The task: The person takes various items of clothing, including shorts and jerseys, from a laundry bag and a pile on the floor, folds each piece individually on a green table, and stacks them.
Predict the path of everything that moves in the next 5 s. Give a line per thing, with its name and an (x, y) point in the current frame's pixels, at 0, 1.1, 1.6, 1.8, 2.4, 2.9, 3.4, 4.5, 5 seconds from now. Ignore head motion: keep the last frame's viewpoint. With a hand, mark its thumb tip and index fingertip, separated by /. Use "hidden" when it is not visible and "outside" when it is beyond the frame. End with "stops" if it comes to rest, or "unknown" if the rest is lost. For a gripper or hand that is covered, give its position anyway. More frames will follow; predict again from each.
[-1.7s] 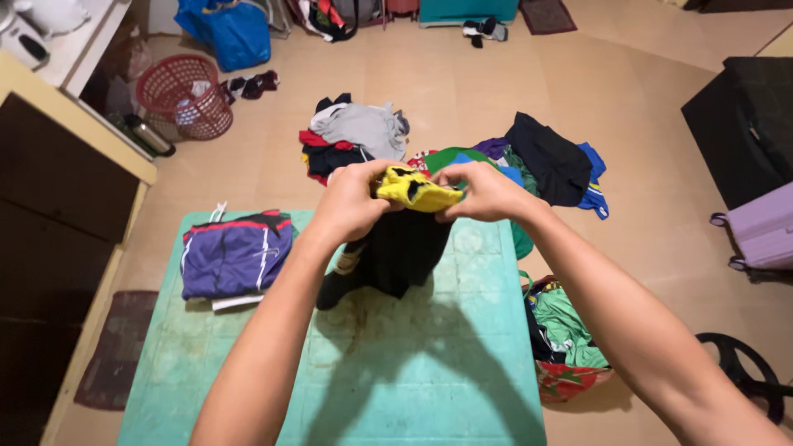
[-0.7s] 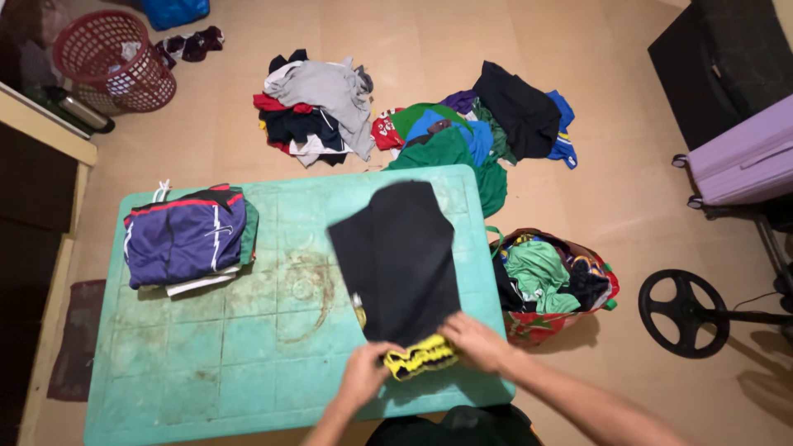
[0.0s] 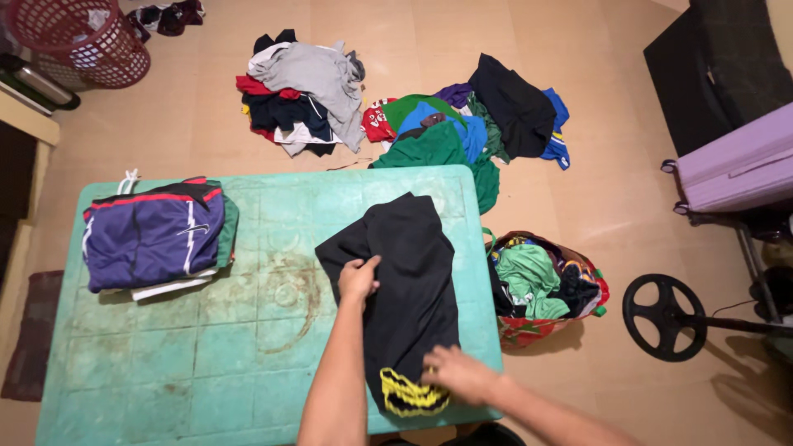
black shorts with yellow waistband: (399, 297) (398, 312) (385, 278) (383, 271) (365, 270) (219, 172) (199, 246) hidden hidden
left hand: (373, 261)/(360, 260) (409, 441)/(418, 392) (345, 279)/(351, 263) (344, 264)/(320, 256) (325, 255)/(314, 253) (136, 200)/(129, 185) (69, 271)/(92, 256) (459, 347)/(443, 318) (515, 324)/(526, 306)
right hand: (451, 393)/(426, 383) (476, 400)/(455, 386) (408, 245)/(403, 237) (399, 227)/(413, 207) (371, 241)/(374, 228) (222, 183)/(218, 164) (222, 246)/(195, 239) (569, 324)/(566, 324) (564, 309)/(569, 311)

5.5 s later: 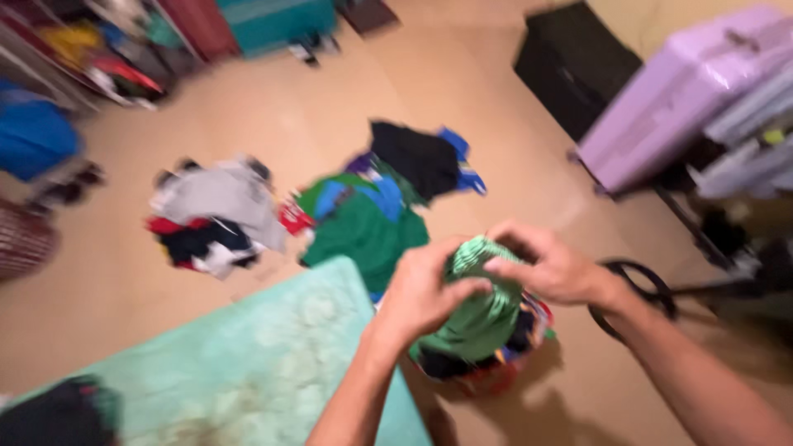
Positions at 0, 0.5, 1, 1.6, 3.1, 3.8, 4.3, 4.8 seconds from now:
light green shorts with red panel: (473, 304) (177, 382) outside (280, 411) outside (321, 397) (342, 411) (341, 424)
left hand: (481, 289)/(470, 236) outside outside outside outside outside/(383, 427) outside outside
right hand: (490, 272)/(480, 255) (343, 301)/(323, 284) outside (377, 367)/(391, 333) (173, 416)/(152, 424) (333, 311)/(314, 298) (412, 422)/(424, 398) (415, 433)/(429, 427)

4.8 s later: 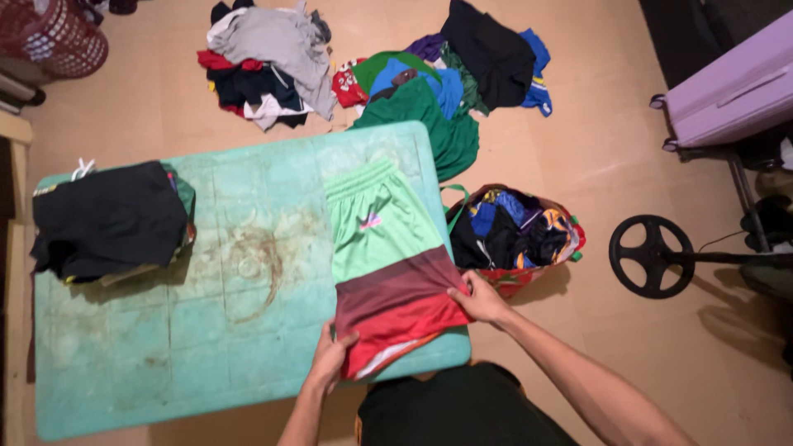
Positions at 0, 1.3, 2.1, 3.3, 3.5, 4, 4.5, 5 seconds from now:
light green shorts with red panel: (390, 266) (382, 224) (153, 189) (132, 208) stops
black and blue number 12 shorts: (483, 227) (483, 227) (483, 227) (483, 227) (483, 227) (488, 218) (521, 205) (507, 139)
left hand: (357, 333)/(345, 317) (355, 238)/(336, 242) (122, 213)/(109, 182) unknown
right hand: (450, 292)/(462, 292) (401, 219)/(425, 209) (205, 192)/(212, 184) (485, 258)/(486, 257) (525, 277)/(527, 282) (494, 229)/(483, 215) (536, 224)/(534, 219) (588, 92)/(578, 84)

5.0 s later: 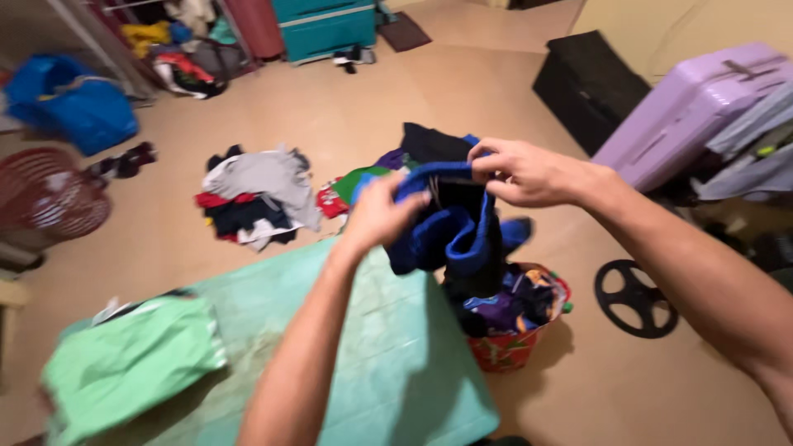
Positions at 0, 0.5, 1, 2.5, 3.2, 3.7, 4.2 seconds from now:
black and blue number 12 shorts: (449, 229) (253, 288) (334, 240) (281, 251) (342, 329) (343, 329) (341, 336)
left hand: (426, 200)/(417, 188) (177, 208)/(178, 172) (136, 271)/(182, 260) (223, 278)/(230, 244) (320, 348)/(308, 315) (321, 334)/(272, 346) (306, 327)/(294, 331)
right hand: (490, 190)/(483, 187) (405, 202)/(379, 214) (433, 140)/(421, 144) (331, 268)/(320, 221) (363, 336)/(369, 301) (365, 302)/(403, 272) (370, 306)/(373, 303)

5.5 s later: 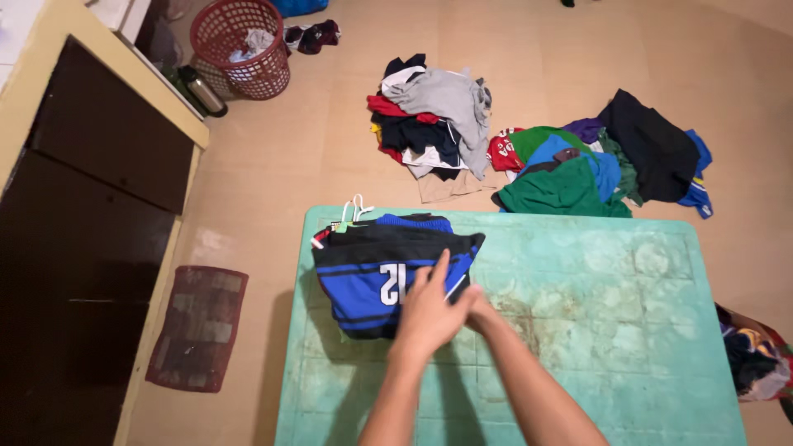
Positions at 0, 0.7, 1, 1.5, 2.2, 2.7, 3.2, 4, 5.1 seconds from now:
black and blue number 12 shorts: (390, 279) (396, 274) (390, 275) (413, 274) hidden hidden hidden (387, 305) (387, 305)
black shorts with orange and blue trim: (751, 357) (751, 357) (751, 357) (751, 357) (751, 357) (756, 389) (734, 387) outside (664, 267)
left hand: (467, 291)/(436, 251) (348, 265)/(311, 246) (387, 255)/(371, 223) (383, 259)/(367, 222) (662, 365)/(656, 328) (634, 374)/(625, 339) unknown
right hand: (446, 277)/(433, 271) (429, 267)/(455, 241) (407, 258)/(408, 224) (450, 284)/(464, 244) (697, 419)/(693, 418) (688, 406)/(693, 413) (671, 392)/(680, 396) outside outside

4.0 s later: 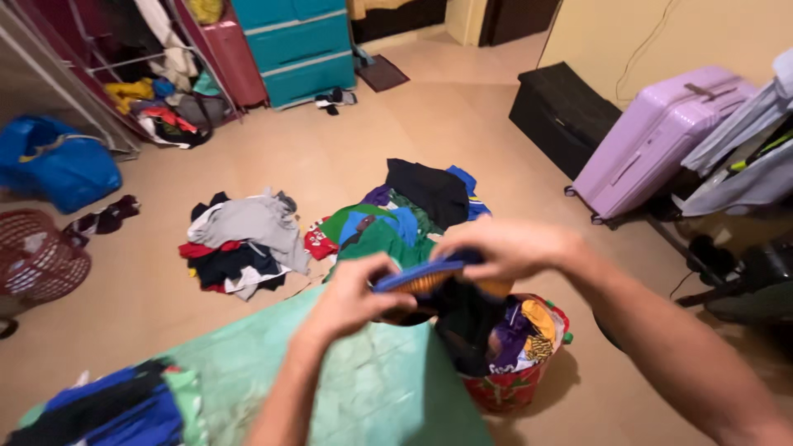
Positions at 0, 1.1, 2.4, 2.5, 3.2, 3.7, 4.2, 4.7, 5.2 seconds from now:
black shorts with orange and blue trim: (456, 304) (196, 345) (219, 394) (251, 420) (302, 416) (300, 410) outside outside outside
left hand: (408, 303)/(396, 280) (76, 328)/(45, 324) outside/(188, 438) outside (263, 415)/(239, 395) (271, 410)/(258, 423) (192, 445)/(190, 438) outside outside
right hand: (462, 284)/(429, 264) (273, 249)/(286, 238) (300, 410)/(254, 406) outside (307, 388)/(308, 351) (314, 388)/(344, 362) (297, 409)/(296, 391) outside (148, 393)/(156, 393)

